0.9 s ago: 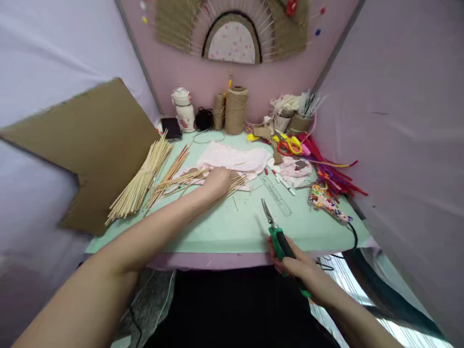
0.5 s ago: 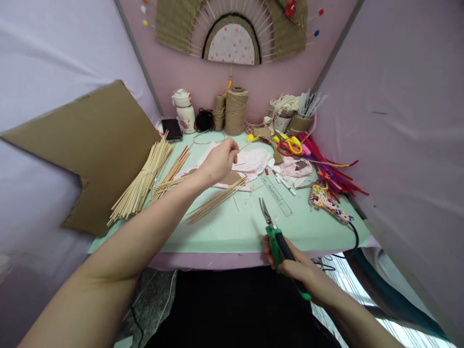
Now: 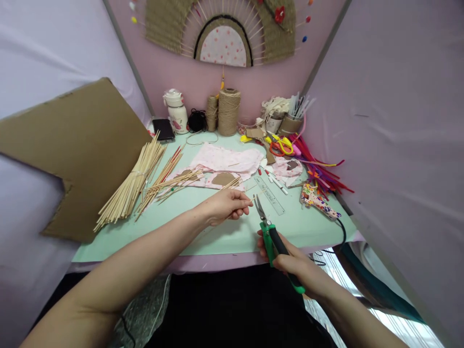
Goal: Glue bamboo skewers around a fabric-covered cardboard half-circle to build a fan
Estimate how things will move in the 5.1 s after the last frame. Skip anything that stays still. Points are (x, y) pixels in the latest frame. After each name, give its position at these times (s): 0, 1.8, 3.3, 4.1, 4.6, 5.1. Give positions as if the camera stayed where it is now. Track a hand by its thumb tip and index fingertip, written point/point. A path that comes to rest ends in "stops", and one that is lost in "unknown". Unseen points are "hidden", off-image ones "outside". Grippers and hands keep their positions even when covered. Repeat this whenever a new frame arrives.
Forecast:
green-handled snips: (272, 239) (272, 252) (274, 243) stops
bamboo skewer: (225, 204) (231, 227) hidden hidden hidden hidden
bamboo skewer: hidden hidden (219, 192) (232, 218) stops
left hand: (258, 204)/(250, 206) (261, 227)/(256, 230) (238, 176)/(240, 175) (258, 213)/(255, 218) (256, 216)/(254, 221) (257, 218)/(255, 223)
right hand: (275, 262)/(261, 244) (272, 267)/(266, 258) (277, 269)/(261, 247) stops

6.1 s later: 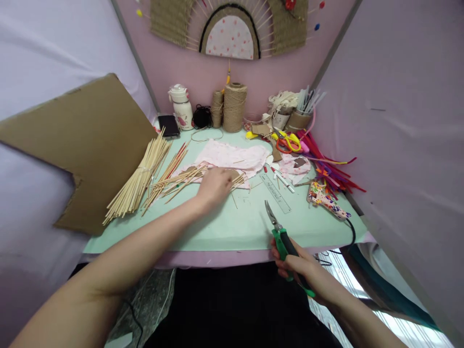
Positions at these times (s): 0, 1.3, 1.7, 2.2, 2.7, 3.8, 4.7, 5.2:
bamboo skewer: (217, 195) (234, 214) (235, 217) (235, 218) (236, 222) hidden hidden hidden
bamboo skewer: hidden hidden hidden hidden hidden (216, 190) (226, 200) (237, 214)
left hand: (227, 179)/(226, 181) (258, 207)/(260, 214) (260, 214)/(262, 220) (263, 214)/(262, 222) (267, 219)/(263, 225) (226, 176)/(227, 178) (250, 192)/(253, 195) (262, 211)/(262, 216)
right hand: (279, 260)/(272, 249) (280, 266)/(264, 241) (280, 266)/(263, 239) (280, 267)/(262, 242) (281, 268)/(267, 251) (284, 261)/(272, 246) (283, 265)/(266, 237) (280, 266)/(262, 239)

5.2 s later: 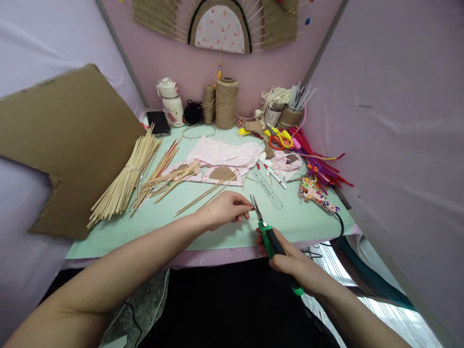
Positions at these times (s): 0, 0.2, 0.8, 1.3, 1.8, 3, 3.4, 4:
bamboo skewer: hidden hidden hidden hidden hidden (208, 186) (208, 161) (228, 211)
left hand: (254, 208)/(254, 213) (253, 209)/(254, 213) (251, 211)/(252, 215) (251, 212)/(253, 216) (254, 214)/(253, 219) (220, 178)/(222, 181) (219, 151)/(222, 154) (250, 206)/(251, 210)

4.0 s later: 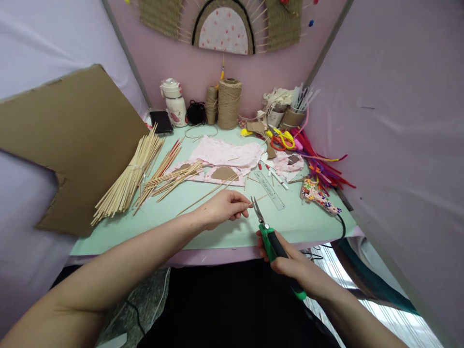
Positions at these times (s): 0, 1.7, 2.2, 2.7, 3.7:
bamboo skewer: (230, 211) (233, 219) (174, 177) hidden hidden
bamboo skewer: hidden (203, 197) (203, 197) (203, 197) (227, 207)
left hand: (252, 206)/(253, 210) (253, 217)/(254, 220) (190, 160)/(194, 161) (200, 185)/(200, 188) (251, 194)/(250, 196)

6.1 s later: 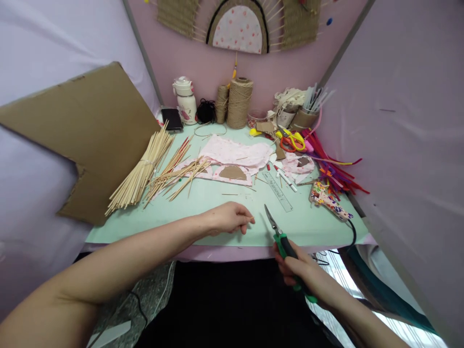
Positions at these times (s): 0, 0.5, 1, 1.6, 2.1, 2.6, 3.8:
bamboo skewer: (225, 225) (177, 172) hidden hidden hidden hidden hidden
red-tinted bamboo skewer: hidden hidden (173, 163) (193, 126) (227, 188) (235, 212) (236, 217)
left hand: (255, 219)/(254, 223) (191, 156)/(193, 155) (189, 154)/(189, 152) (196, 116)/(199, 117) (251, 177)/(249, 181) (264, 210)/(263, 214) (266, 218)/(258, 215)
right hand: (278, 260)/(273, 255) (282, 260)/(272, 251) (284, 260)/(273, 236) (282, 264)/(267, 241) (283, 265)/(267, 237) (283, 265)/(262, 236) (281, 265)/(260, 239)

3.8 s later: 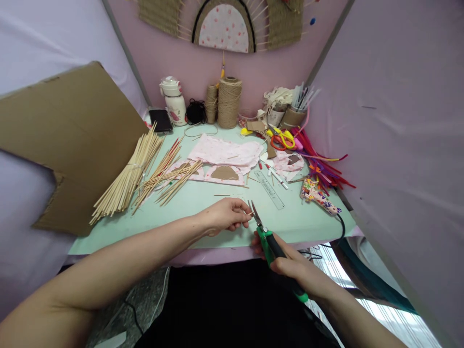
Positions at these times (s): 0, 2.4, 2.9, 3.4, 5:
green-handled snips: (270, 245) (282, 235) (277, 238) (272, 240) (268, 239)
red-tinted bamboo skewer: (228, 218) (170, 176) hidden hidden hidden
bunch of trimmed bamboo skewers: (178, 179) (178, 179) (178, 179) hidden (29, 136)
left hand: (257, 219)/(250, 216) (183, 168)/(187, 166) (170, 168)/(167, 166) unknown
right hand: (273, 265)/(253, 239) (280, 250)/(270, 234) unknown

